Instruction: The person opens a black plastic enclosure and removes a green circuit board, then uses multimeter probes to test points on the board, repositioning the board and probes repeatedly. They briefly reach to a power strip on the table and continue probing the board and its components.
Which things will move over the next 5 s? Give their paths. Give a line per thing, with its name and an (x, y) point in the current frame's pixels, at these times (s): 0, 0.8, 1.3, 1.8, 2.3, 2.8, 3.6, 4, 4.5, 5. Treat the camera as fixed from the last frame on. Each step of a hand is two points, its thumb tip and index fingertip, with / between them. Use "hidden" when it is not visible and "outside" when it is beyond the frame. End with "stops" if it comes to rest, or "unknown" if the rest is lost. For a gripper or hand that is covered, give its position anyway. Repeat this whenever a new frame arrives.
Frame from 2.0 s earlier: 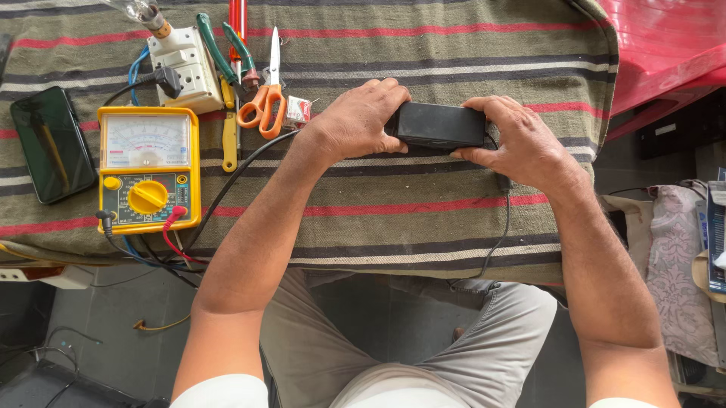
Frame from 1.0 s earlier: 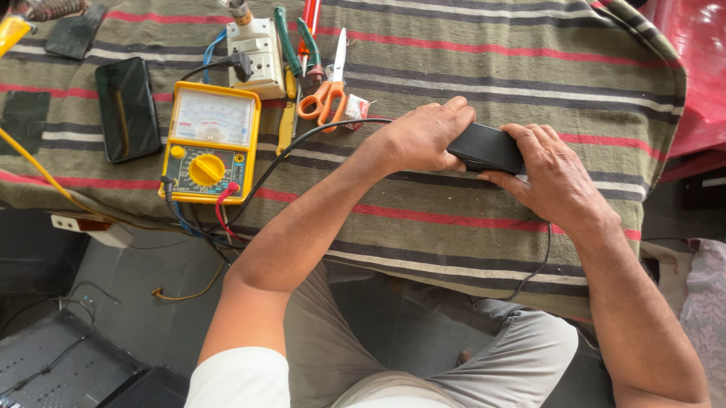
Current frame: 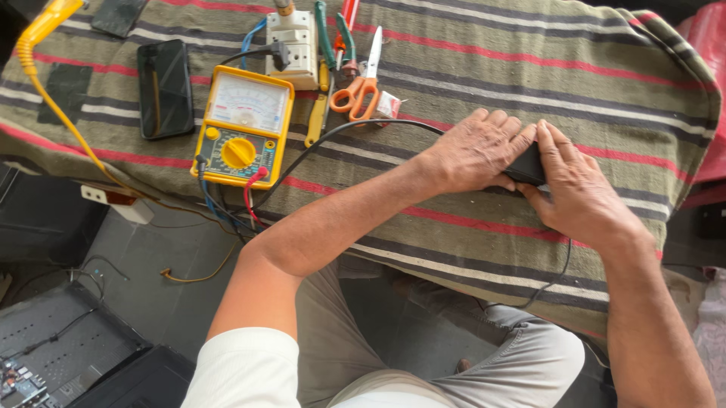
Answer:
black plastic enclosure lid: (524, 164) (527, 145) (500, 139) (492, 132) (493, 132) (506, 126) (562, 122) stops
black plastic enclosure base: (520, 179) (518, 158) (495, 158) (483, 149) (483, 154) (488, 162) (487, 164) (486, 164) (488, 158) (506, 154)
green circuit board with cables: hidden hidden hidden hidden hidden (488, 150) (505, 148) (503, 147) (506, 140) (523, 127)
left hand: (514, 192)/(535, 122) (512, 180)/(522, 119) (463, 164)/(472, 106) (469, 157)/(469, 104) (471, 159)/(474, 114) (464, 164)/(463, 132) (468, 155)/(473, 119) (466, 161)/(478, 120) (469, 157)/(478, 111) (489, 146)/(492, 87)
right hand: (524, 191)/(546, 124) (533, 172)/(535, 135) (530, 167)/(537, 137) (494, 156)/(509, 123) (490, 150)/(499, 118) (494, 153)/(507, 110) (493, 179)/(518, 132) (494, 171)/(516, 133) (498, 165)/(522, 130) (511, 154)/(544, 108)

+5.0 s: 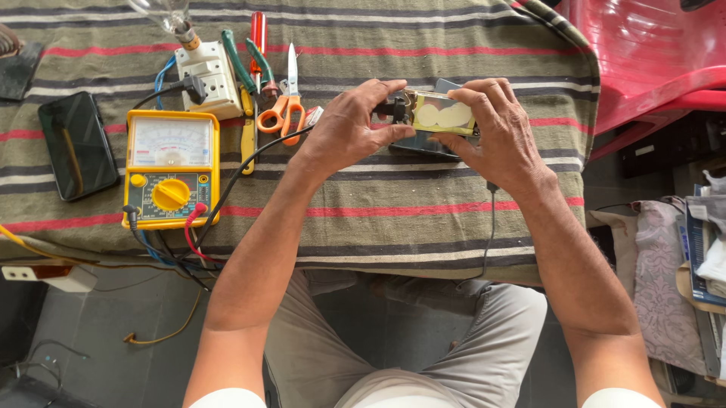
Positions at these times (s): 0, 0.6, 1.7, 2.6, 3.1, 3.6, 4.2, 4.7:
green circuit board with cables: (440, 114) (427, 188) (430, 199) (429, 176) stops
left hand: (414, 138)/(404, 84) (389, 195)/(395, 169) (387, 222)/(387, 177) (384, 179)/(387, 150) (380, 173)/(382, 165) (381, 173)/(382, 166) (389, 177)/(395, 141) (408, 200)/(417, 153)
right hand: (436, 141)/(452, 94) (437, 212)/(441, 177) (457, 224)/(463, 186) (465, 164)/(472, 168) (466, 162)/(472, 165) (471, 160)/(469, 163) (471, 185)/(468, 173) (475, 188)/(468, 177)

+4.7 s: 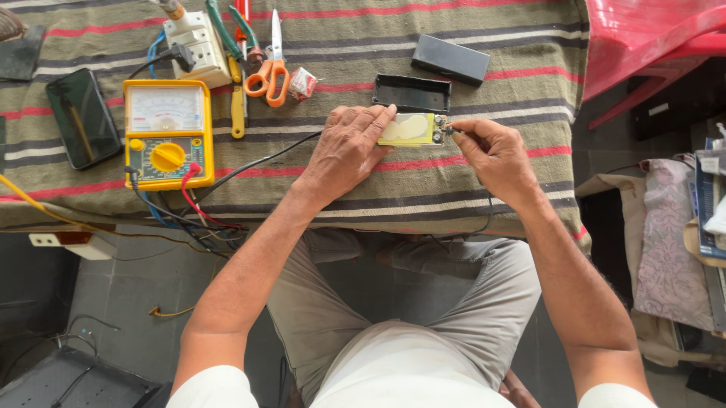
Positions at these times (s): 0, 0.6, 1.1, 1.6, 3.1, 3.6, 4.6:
green circuit board with cables: (411, 129) (416, 133) (408, 139) (407, 133) (421, 123) (425, 117) (413, 125)
left hand: (390, 154)/(395, 105) (389, 134)/(386, 131) (387, 109)/(368, 131) (379, 106)/(371, 119) (295, 204)/(293, 179) (274, 231)/(241, 209) (235, 244)/(250, 242)
right hand: (456, 139)/(449, 129) (450, 134)/(446, 142) (452, 134)/(452, 152) (452, 130)/(464, 129) (466, 123)/(471, 122) (476, 134)/(479, 123) (287, 286)/(287, 271)

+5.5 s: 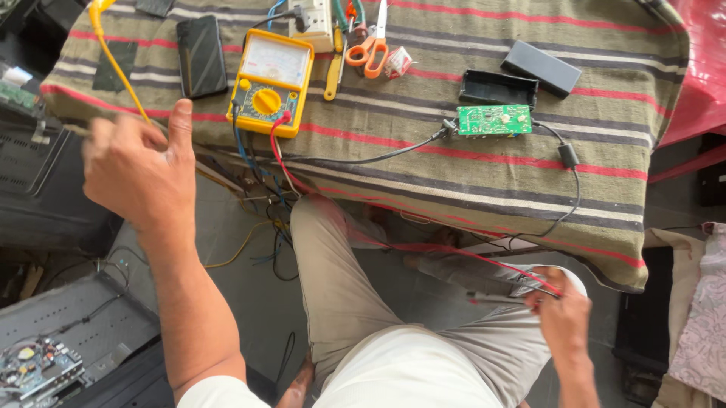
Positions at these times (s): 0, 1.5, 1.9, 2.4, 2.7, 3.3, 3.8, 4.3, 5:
yellow analog multimeter: (271, 84) (407, 72) (396, 53) (409, 46) (404, 49) (382, 42) stops
multimeter probe with red lead: (499, 298) (513, 298) (527, 259) (563, 180) (537, 160) (522, 165) (534, 184) (510, 196) (415, 131)
multimeter probe with black lead: (510, 301) (495, 311) (502, 276) (561, 214) (536, 187) (517, 180) (529, 196) (510, 200) (581, 171)
orange-handled scissors: (374, 45) (367, 41) (347, 34) (358, 33) (344, 32) stops
left hand: (189, 115)/(159, 152) (431, 109)/(395, 23) (428, 78)/(382, 11) (439, 92)/(407, 35) (437, 108)/(385, 31) (422, 86)/(354, 25) (426, 81)/(366, 25) (475, 185)/(503, 144) (432, 120)/(441, 96)
right hand: (549, 286)/(537, 269) (568, 311)/(533, 291) (613, 298)/(558, 267) (720, 181)/(625, 180) (623, 124)/(572, 147) (553, 131)/(536, 137) (524, 171)/(520, 174) (486, 187)/(490, 165) (645, 175)/(586, 154)

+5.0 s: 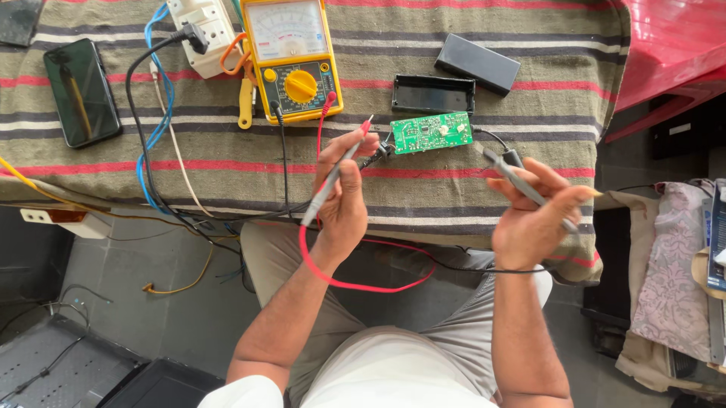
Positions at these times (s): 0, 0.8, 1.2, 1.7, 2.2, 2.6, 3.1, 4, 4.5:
multimeter probe with red lead: (334, 176) (366, 145) (369, 139) (364, 129) (376, 135) (375, 135) (376, 136) (378, 137) (372, 134)
multimeter probe with black lead: (524, 188) (471, 189) (468, 184) (470, 180) (468, 188) (463, 188) (464, 188) (464, 185) (471, 188)
left hand: (350, 162)/(357, 131) (398, 140)/(398, 125) (399, 135)/(399, 124) (396, 129)/(399, 118) (405, 137)/(404, 127) (406, 138)/(405, 132) (407, 139)/(407, 132) (407, 142)/(405, 132) (401, 138)/(402, 129)
right hand: (587, 194)/(529, 166) (451, 167)/(447, 160) (449, 163)/(445, 155) (449, 159)/(445, 149) (449, 168)/(444, 161) (446, 170)/(442, 159) (445, 169)/(440, 161) (446, 167)/(443, 161) (450, 169)/(446, 161)

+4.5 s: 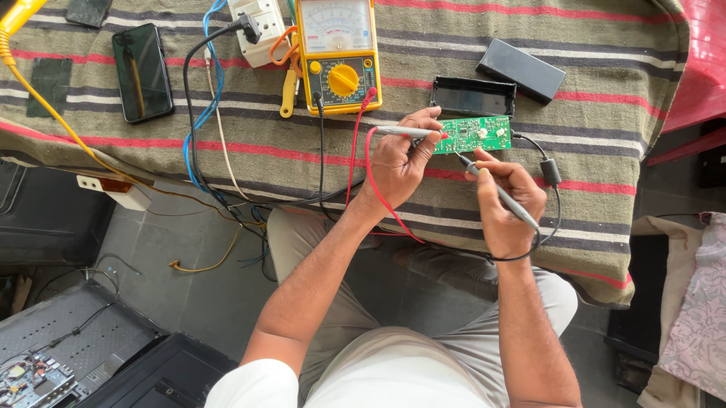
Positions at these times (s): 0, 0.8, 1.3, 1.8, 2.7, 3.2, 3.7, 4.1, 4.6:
multimeter probe with red lead: (408, 131) (400, 137) (338, 105) (349, 106) (335, 110) (337, 115) (359, 150) (391, 149) (395, 132)
left hand: (437, 137)/(438, 129) (430, 134)/(433, 123) (355, 78)/(319, 73) (360, 80)/(331, 71) (328, 97)/(354, 75) (329, 92)/(355, 74) (404, 115)/(416, 90) (422, 121)/(415, 109) (435, 131)/(433, 125)
right hand: (483, 173)/(480, 165) (476, 173)/(479, 161) (477, 172)/(482, 161) (476, 172)/(480, 162) (477, 172)/(479, 161) (476, 171)/(479, 159) (476, 169)/(486, 151) (472, 171)/(478, 161) (467, 171)/(474, 163)

